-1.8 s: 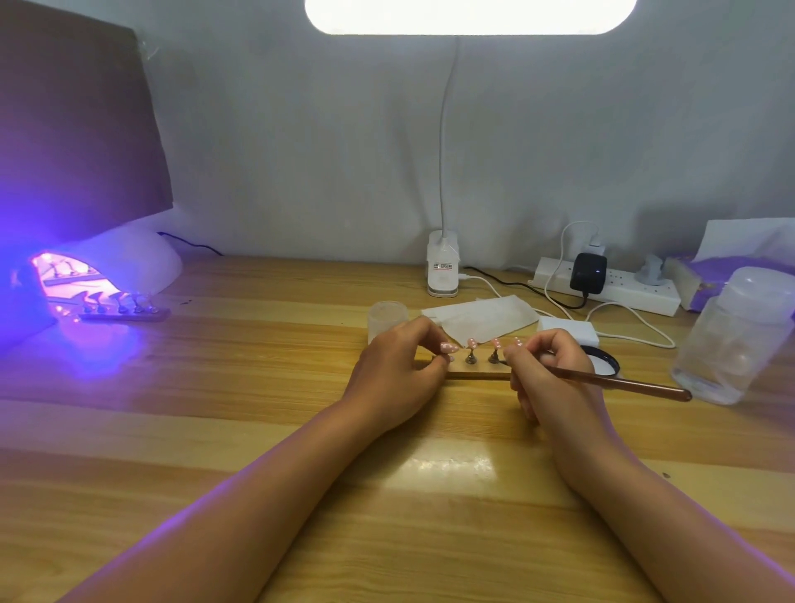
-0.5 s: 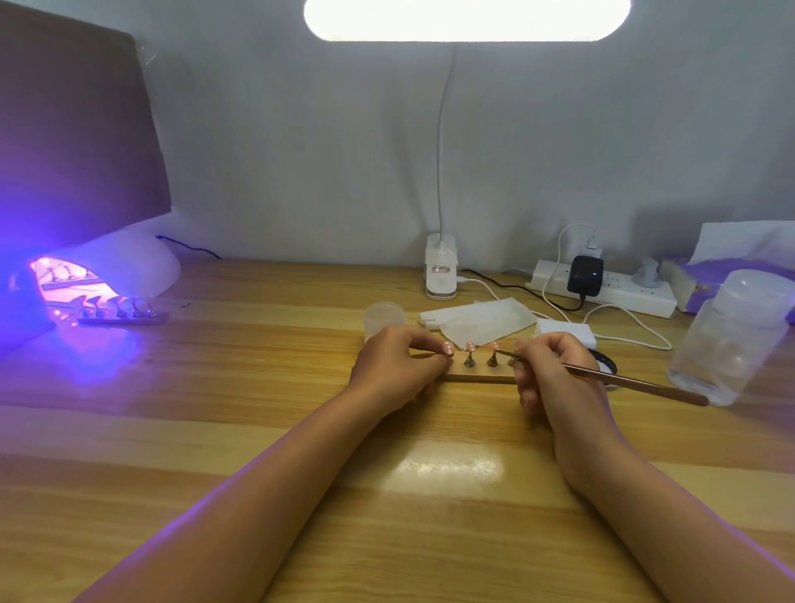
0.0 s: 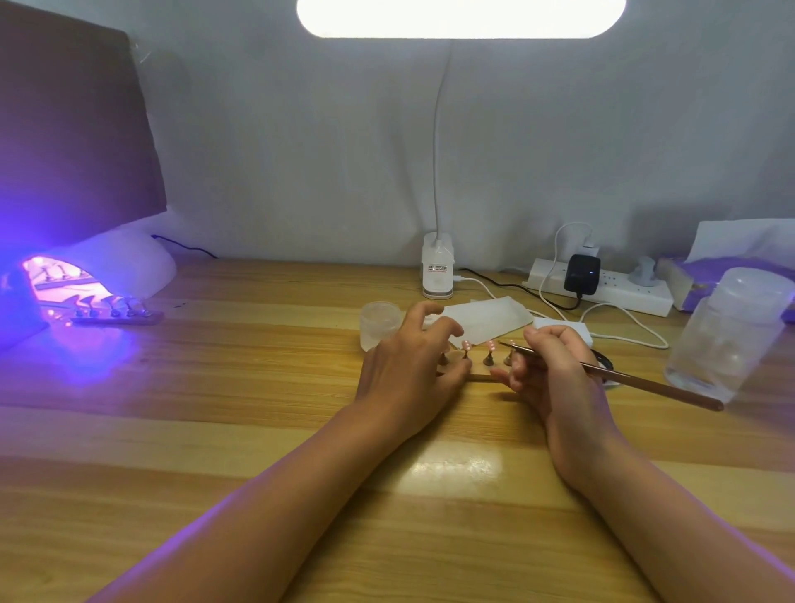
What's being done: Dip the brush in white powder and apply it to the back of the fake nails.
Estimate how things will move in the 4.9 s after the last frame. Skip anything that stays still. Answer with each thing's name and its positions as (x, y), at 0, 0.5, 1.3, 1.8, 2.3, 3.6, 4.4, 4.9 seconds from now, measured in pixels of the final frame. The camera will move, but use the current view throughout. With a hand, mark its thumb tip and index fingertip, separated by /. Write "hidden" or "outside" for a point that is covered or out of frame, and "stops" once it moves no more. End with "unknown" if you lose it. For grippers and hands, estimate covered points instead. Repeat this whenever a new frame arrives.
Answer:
rose-gold nail brush: (606, 373) (600, 372) (572, 367) (548, 368) (491, 386) (492, 391) (516, 384) (541, 385)
small frosted powder jar: (380, 324) (380, 324) (380, 324) (380, 324) (395, 317) (448, 344) (388, 322) (412, 327)
pink fake nail on small metal stand: (466, 351) (473, 363) (469, 381) stops
left hand: (472, 355)/(462, 328) (476, 361)/(472, 353) (485, 391)/(480, 346) (403, 336)/(347, 294) (413, 339)/(373, 298) (459, 371)/(437, 314) (414, 334)/(368, 305) (440, 345)/(400, 299)
right hand: (522, 328)/(513, 338) (515, 330)/(509, 339) (506, 329)/(501, 332) (509, 335)/(520, 338) (466, 371)/(479, 357) (463, 365)/(476, 370) (473, 341)/(484, 341) (494, 338)/(513, 340)

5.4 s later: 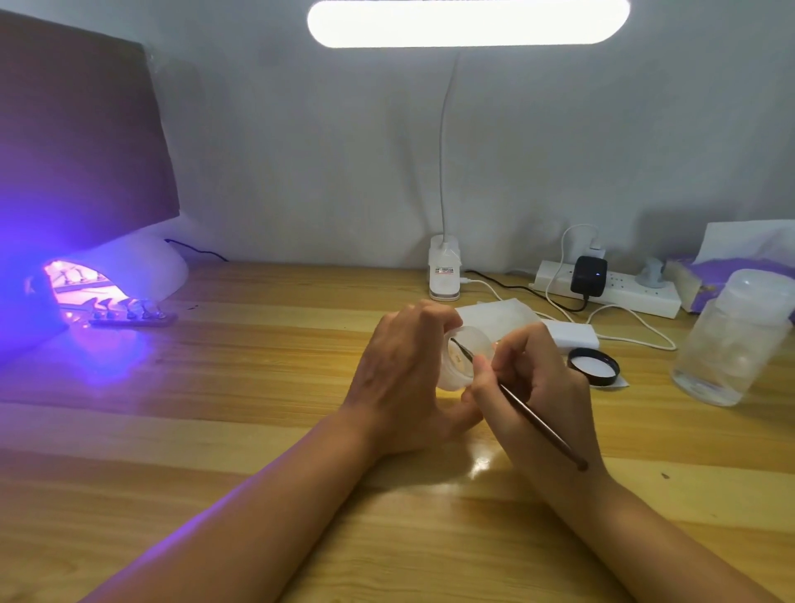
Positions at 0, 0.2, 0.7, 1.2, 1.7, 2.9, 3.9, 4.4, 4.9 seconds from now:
rose-gold nail brush: (515, 400) (529, 404) (582, 375) (585, 373) (588, 373) (592, 371) (581, 375) stops
small frosted powder jar: (461, 357) (445, 340) (386, 328) stops
left hand: (481, 383)/(454, 321) (468, 364)/(429, 311) (406, 342)/(363, 312) (487, 389)/(463, 382) (479, 389)/(477, 379) stops
right hand: (471, 361)/(493, 364) (486, 353)/(509, 356) (517, 329)/(520, 340) (525, 328)/(519, 333) (511, 331)/(504, 342) (491, 360)/(500, 367) (483, 369)/(497, 375) (478, 364)/(497, 371) (483, 373)/(499, 376)

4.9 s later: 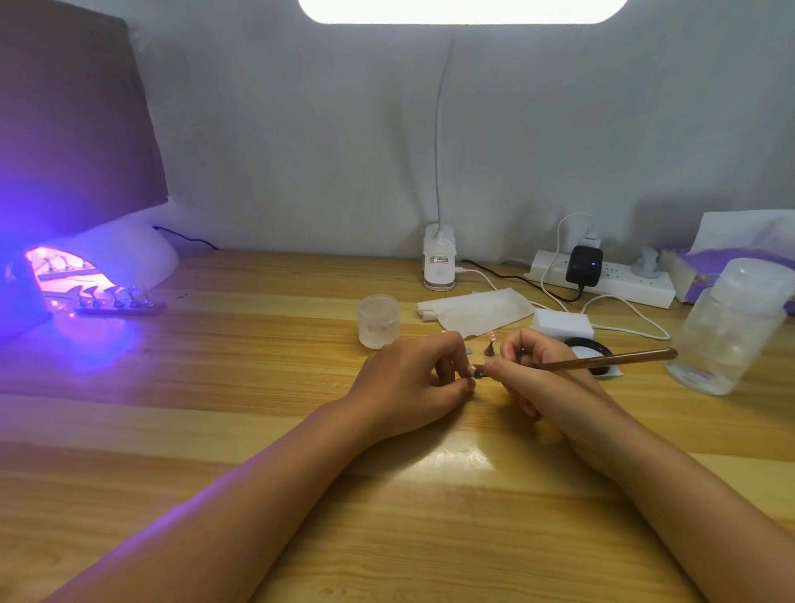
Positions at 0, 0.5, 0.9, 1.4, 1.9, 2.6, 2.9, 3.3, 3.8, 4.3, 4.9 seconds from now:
right hand: (478, 363)/(494, 366) (492, 335)/(487, 347) (486, 347)/(492, 353) (477, 353)/(487, 361) (485, 348)/(497, 356) (488, 362)/(496, 363) (485, 354)/(495, 355) (476, 359)/(490, 359) (479, 372)/(490, 371) (474, 360)/(489, 363) (488, 359)/(498, 364)

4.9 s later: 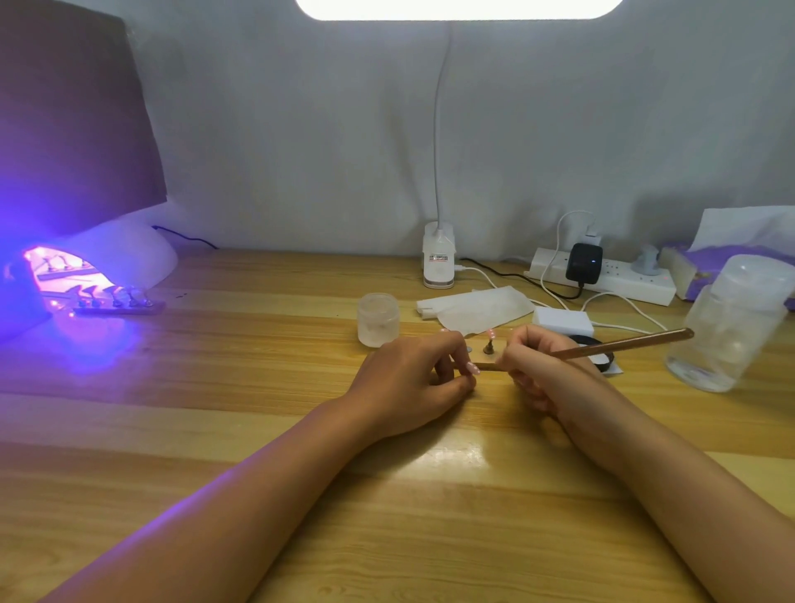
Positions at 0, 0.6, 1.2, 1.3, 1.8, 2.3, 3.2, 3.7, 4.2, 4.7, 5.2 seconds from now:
rose-gold nail brush: (588, 351) (571, 363) (577, 359) (574, 362) (579, 358) (576, 357) (570, 365) (576, 360) (572, 364) (574, 362) (588, 356)
right hand: (487, 358)/(497, 362) (474, 364)/(485, 361) (478, 357)/(490, 356) (473, 359)/(485, 358) (485, 361)/(490, 359) (479, 350)/(491, 356) (473, 366)/(486, 367) (477, 364)/(489, 366) (474, 356)/(487, 358) (478, 367)/(489, 368) (487, 343)/(495, 343)

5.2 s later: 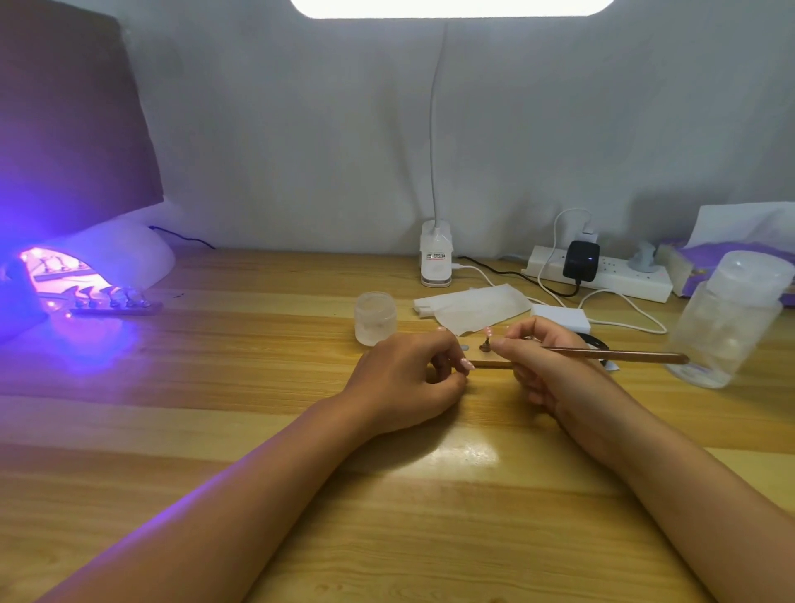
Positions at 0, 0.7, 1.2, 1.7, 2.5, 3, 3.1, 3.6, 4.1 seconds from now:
rose-gold nail brush: (584, 353) (566, 358) (569, 355) (575, 346) (567, 357) (580, 352) (576, 355) (566, 353) (574, 345)
right hand: (484, 341)/(492, 341) (475, 351)/(489, 354) (479, 360)/(488, 358) (487, 356)/(492, 357) (478, 364)/(490, 365) (483, 353)/(494, 355) (477, 355)/(491, 358) (478, 363)/(490, 364) (486, 357)/(498, 358)

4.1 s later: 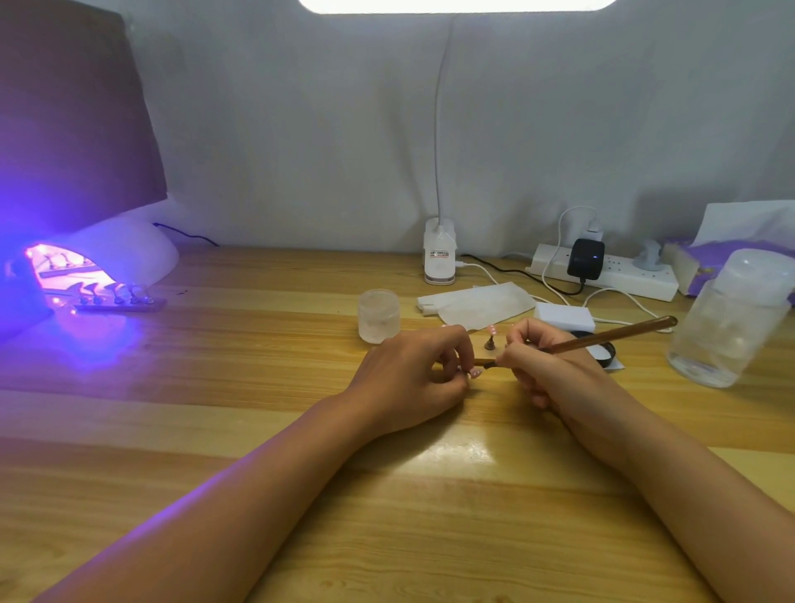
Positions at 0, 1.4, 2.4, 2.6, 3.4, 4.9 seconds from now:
rose-gold nail brush: (579, 343) (583, 354) (573, 355) (574, 352) (575, 353) (564, 376)
pink fake nail on small metal stand: (475, 372) (473, 366) (470, 365) (471, 364) (469, 365) (479, 350)
left hand: (472, 375)/(471, 367) (469, 373)/(474, 364) (466, 370)/(469, 364) (468, 371)/(473, 365) (466, 372)/(472, 366) (473, 355)/(475, 346)
right hand: (490, 356)/(502, 356) (488, 340)/(494, 347) (485, 346)/(495, 351) (490, 350)/(498, 352) (489, 349)/(500, 351) (520, 315)/(504, 314)

